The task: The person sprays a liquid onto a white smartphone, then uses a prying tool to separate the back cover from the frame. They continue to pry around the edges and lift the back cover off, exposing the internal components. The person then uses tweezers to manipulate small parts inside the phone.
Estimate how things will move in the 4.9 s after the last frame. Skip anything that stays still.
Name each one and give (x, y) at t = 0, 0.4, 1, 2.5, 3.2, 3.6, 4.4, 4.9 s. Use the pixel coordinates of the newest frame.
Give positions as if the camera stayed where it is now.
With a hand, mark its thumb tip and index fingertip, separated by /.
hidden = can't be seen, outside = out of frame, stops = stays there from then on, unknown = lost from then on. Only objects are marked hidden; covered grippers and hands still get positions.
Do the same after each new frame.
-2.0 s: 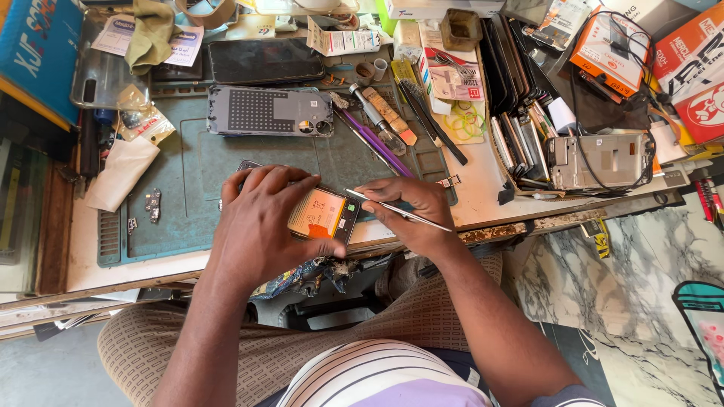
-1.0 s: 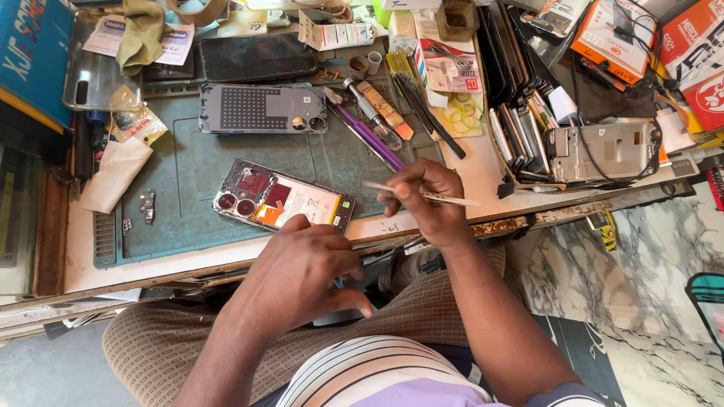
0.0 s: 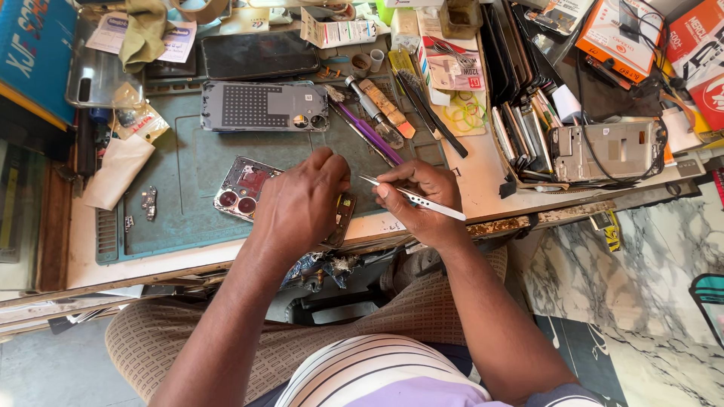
metal tweezers: (414, 199) (408, 197) (400, 209) (397, 219) (402, 216) (396, 216) (355, 208) (311, 189)
left hand: (343, 184)/(335, 180) (324, 233)/(311, 237) (335, 266)/(312, 224) (329, 258)/(319, 234) (328, 259)/(318, 235) (325, 257)/(320, 225) (322, 256)/(319, 227) (320, 259)/(317, 228)
right hand: (382, 190)/(382, 183) (375, 195)/(376, 179) (371, 211)/(368, 202) (366, 216)/(364, 208) (370, 215)/(371, 209) (365, 213)/(363, 204) (328, 206)/(322, 193) (283, 188)/(275, 175)

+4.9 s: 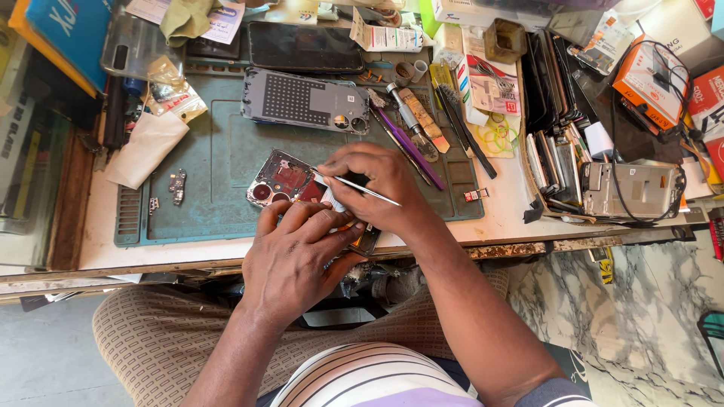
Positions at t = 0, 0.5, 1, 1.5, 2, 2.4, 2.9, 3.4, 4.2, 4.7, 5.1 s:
metal tweezers: (358, 188) (372, 171) (437, 277) (465, 257) (432, 214) (428, 209) (423, 209) (437, 214) (436, 227) stops
left hand: (358, 260)/(359, 228) (363, 268)/(352, 226) (383, 284)/(374, 256) (367, 311)/(373, 301) (350, 274)/(338, 249) (352, 233)/(271, 162) stops
right hand: (329, 182)/(323, 168) (336, 174)/(335, 161) (404, 285)/(399, 271) (427, 265)/(425, 255) (400, 208)/(403, 199) (394, 207)/(398, 198) (392, 207)/(397, 200) (398, 210)/(405, 205) (398, 215)/(409, 210) stops

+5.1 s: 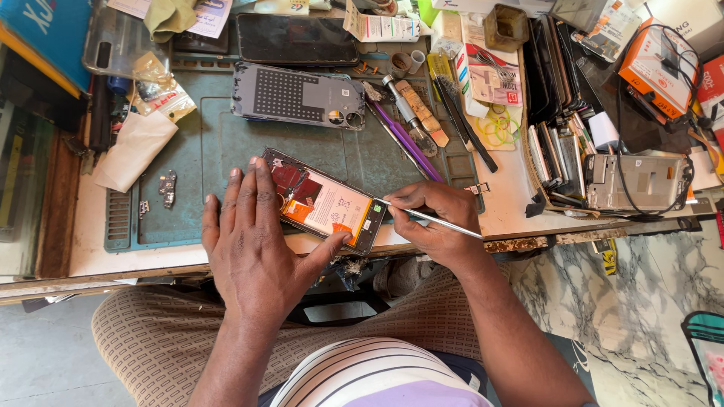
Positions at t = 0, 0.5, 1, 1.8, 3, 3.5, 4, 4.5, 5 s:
metal tweezers: (430, 218) (419, 213) (427, 208) (422, 209) (437, 200) (423, 205) (413, 208) (408, 201) (419, 199)
left hand: (344, 235)/(255, 162) (345, 233)/(257, 161) (344, 234)/(261, 160) (357, 218)/(338, 177) (361, 176)/(351, 182) (309, 165)/(299, 171) (363, 289)/(344, 271) (332, 231)/(286, 164) (351, 216)/(335, 171)
right hand: (389, 209)/(400, 207) (384, 207)/(392, 204) (392, 204)/(395, 197) (386, 206)/(392, 201) (398, 197)/(401, 189) (384, 203)/(392, 196) (377, 200)/(388, 198) (373, 199)/(381, 194) (380, 197)/(384, 191)

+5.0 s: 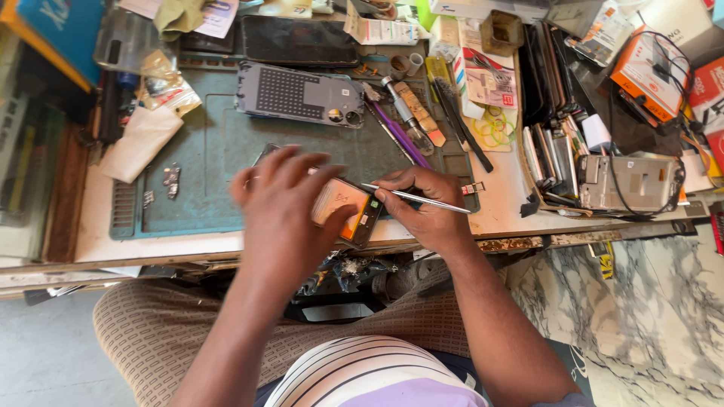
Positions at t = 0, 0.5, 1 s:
left hand: (351, 212)/(336, 168) (348, 166)/(339, 168) (344, 263)/(320, 254)

